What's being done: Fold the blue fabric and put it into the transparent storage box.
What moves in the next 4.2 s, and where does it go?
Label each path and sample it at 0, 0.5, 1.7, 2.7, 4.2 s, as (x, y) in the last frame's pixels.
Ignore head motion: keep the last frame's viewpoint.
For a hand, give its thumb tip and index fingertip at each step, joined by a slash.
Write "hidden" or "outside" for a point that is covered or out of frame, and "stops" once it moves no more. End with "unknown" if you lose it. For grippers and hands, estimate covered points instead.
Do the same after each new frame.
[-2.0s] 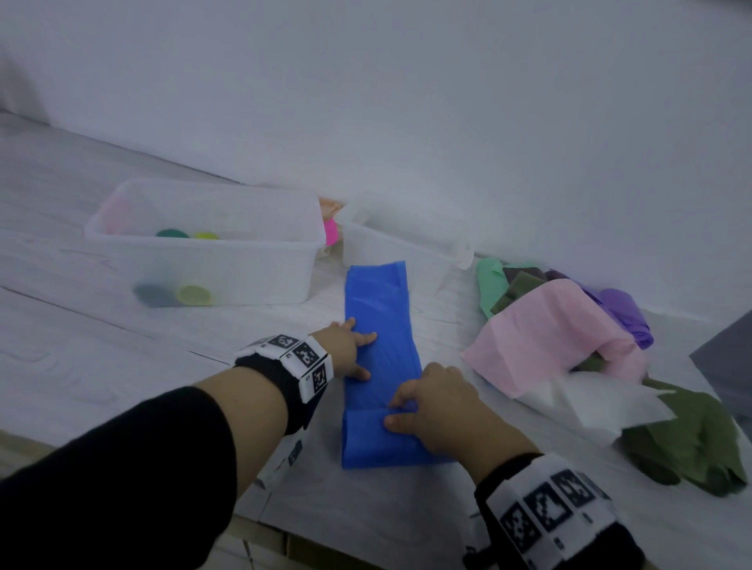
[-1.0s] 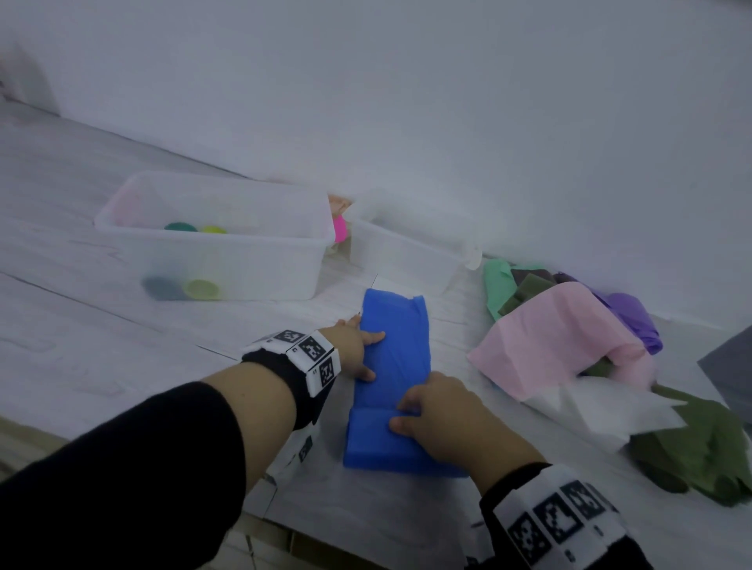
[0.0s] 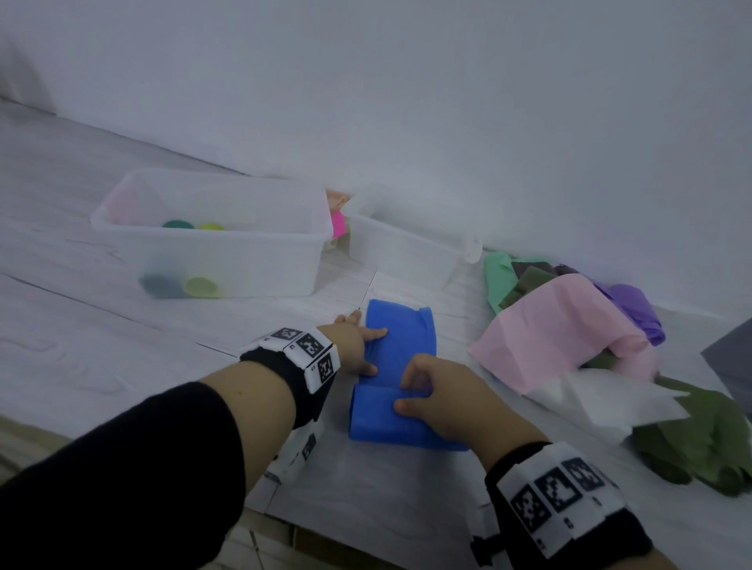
blue fabric: (395, 378) (393, 376) (402, 400) (407, 376) (246, 249)
left hand: (375, 371)/(384, 326) (373, 368)/(379, 324) (361, 358)/(387, 329) (417, 361)/(413, 374) (142, 208)/(145, 186)
right hand: (390, 399)/(398, 383) (393, 426)/(389, 387) (396, 387)/(396, 385) (403, 375)/(403, 380) (241, 250)/(263, 250)

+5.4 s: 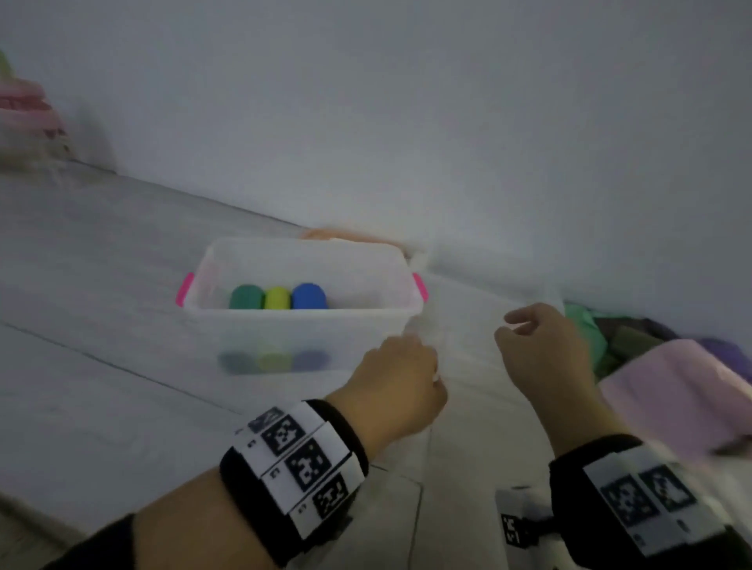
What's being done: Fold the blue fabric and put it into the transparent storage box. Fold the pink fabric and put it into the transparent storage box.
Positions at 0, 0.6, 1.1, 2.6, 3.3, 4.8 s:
pink fabric: (681, 397) (681, 397) (658, 412) (517, 405) (486, 426) (486, 431)
left hand: (442, 377)/(433, 365) (502, 503)/(466, 429) (502, 500)/(467, 429) (521, 247)/(542, 254) (480, 412)/(483, 408) (471, 478)/(469, 411)
right hand: (504, 326)/(507, 316) (730, 482)/(726, 465) (701, 407)/(737, 399) outside/(477, 521) outside/(472, 485) (501, 556)/(481, 531)

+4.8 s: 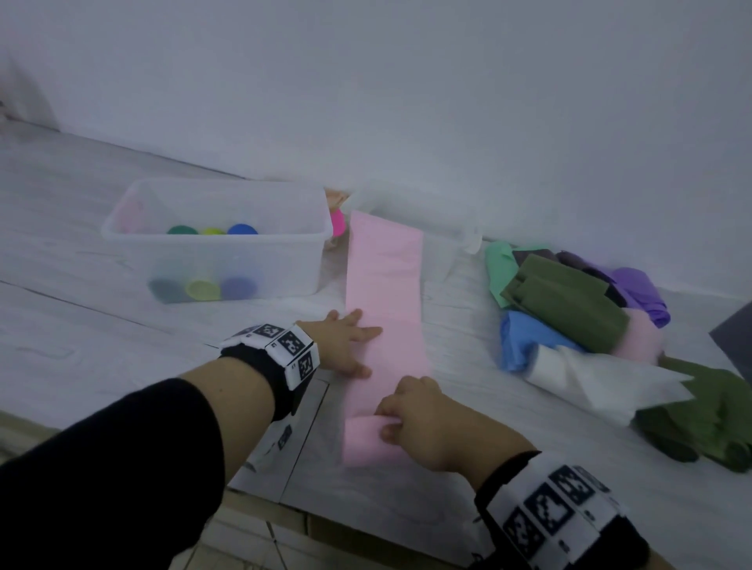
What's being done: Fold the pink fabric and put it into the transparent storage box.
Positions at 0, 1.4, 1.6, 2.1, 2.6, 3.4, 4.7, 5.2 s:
pink fabric: (385, 338) (391, 342) (393, 347) (397, 370) (395, 381) (397, 385) (392, 382) (395, 372)
left hand: (370, 375)/(379, 326) (368, 371)/(382, 328) (375, 362)/(377, 325) (370, 368)/(380, 326) (375, 358)/(373, 328) (374, 363)/(370, 336) (373, 366)/(383, 320) (373, 373)/(384, 322)
right hand: (377, 424)/(371, 412) (365, 415)/(384, 395) (378, 414)/(378, 384) (384, 405)/(383, 391) (401, 443)/(381, 403) (398, 404)/(392, 396) (406, 402)/(397, 394) (388, 404)/(394, 389)

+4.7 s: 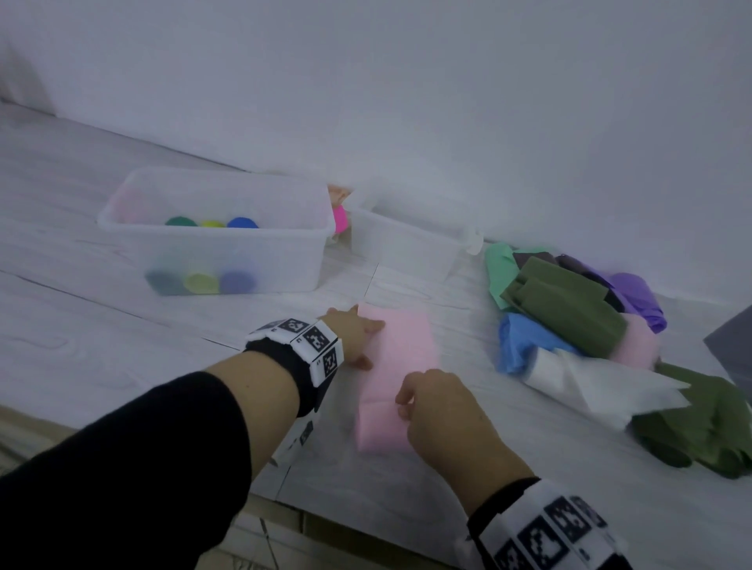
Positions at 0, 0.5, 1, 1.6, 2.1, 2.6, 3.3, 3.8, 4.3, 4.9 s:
pink fabric: (391, 381) (394, 371) (391, 368) (399, 378) (385, 371) (393, 371) (393, 363) (394, 362) (261, 241) (273, 224)
left hand: (372, 364)/(383, 318) (372, 371)/(384, 320) (371, 372)/(382, 321) (367, 359)/(387, 329) (353, 350)/(386, 326) (354, 358)/(389, 336) (360, 357)/(386, 334) (404, 350)/(394, 364) (270, 187)/(236, 149) (214, 235)/(211, 236)
right hand: (405, 401)/(396, 393) (387, 404)/(394, 389) (376, 393)/(394, 378) (398, 385)/(394, 370) (387, 375)/(386, 361) (402, 380)/(397, 362) (393, 385)/(402, 346) (394, 355)/(403, 355) (254, 260)/(258, 234) (262, 214)/(285, 227)

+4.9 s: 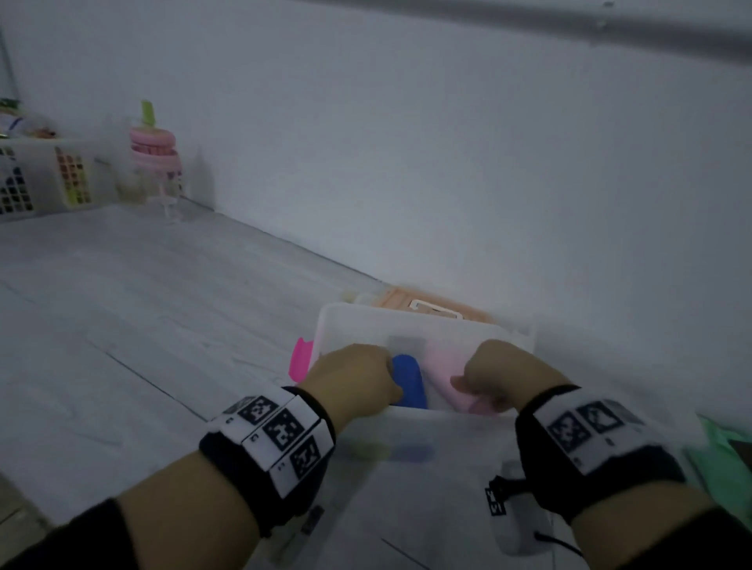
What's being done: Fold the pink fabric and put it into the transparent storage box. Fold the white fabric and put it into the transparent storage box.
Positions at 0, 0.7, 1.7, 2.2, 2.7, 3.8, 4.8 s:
pink fabric: (452, 378) (433, 413) stops
left hand: (395, 389)/(385, 385) (402, 393)/(384, 395) outside outside outside outside (702, 388)/(663, 385)
right hand: (451, 372)/(474, 389) (468, 362)/(467, 367) outside outside outside outside outside

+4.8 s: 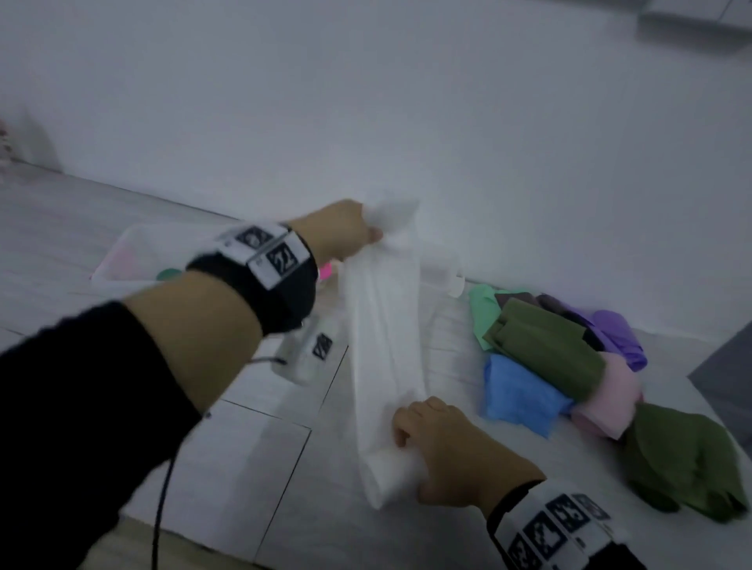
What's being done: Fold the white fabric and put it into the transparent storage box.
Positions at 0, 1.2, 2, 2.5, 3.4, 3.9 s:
white fabric: (388, 353) (363, 367) (360, 369) (362, 370) (366, 373) (370, 380)
left hand: (378, 229)/(371, 237) (349, 408)/(356, 358) (346, 410)/(358, 358) (350, 400)/(353, 354) (354, 387)/(353, 357) (350, 402)/(355, 358)
right hand: (412, 478)/(392, 439) (361, 504)/(343, 459) (347, 445)/(341, 425) (350, 464)/(341, 420) (361, 464)/(349, 415) (361, 423)/(366, 408)

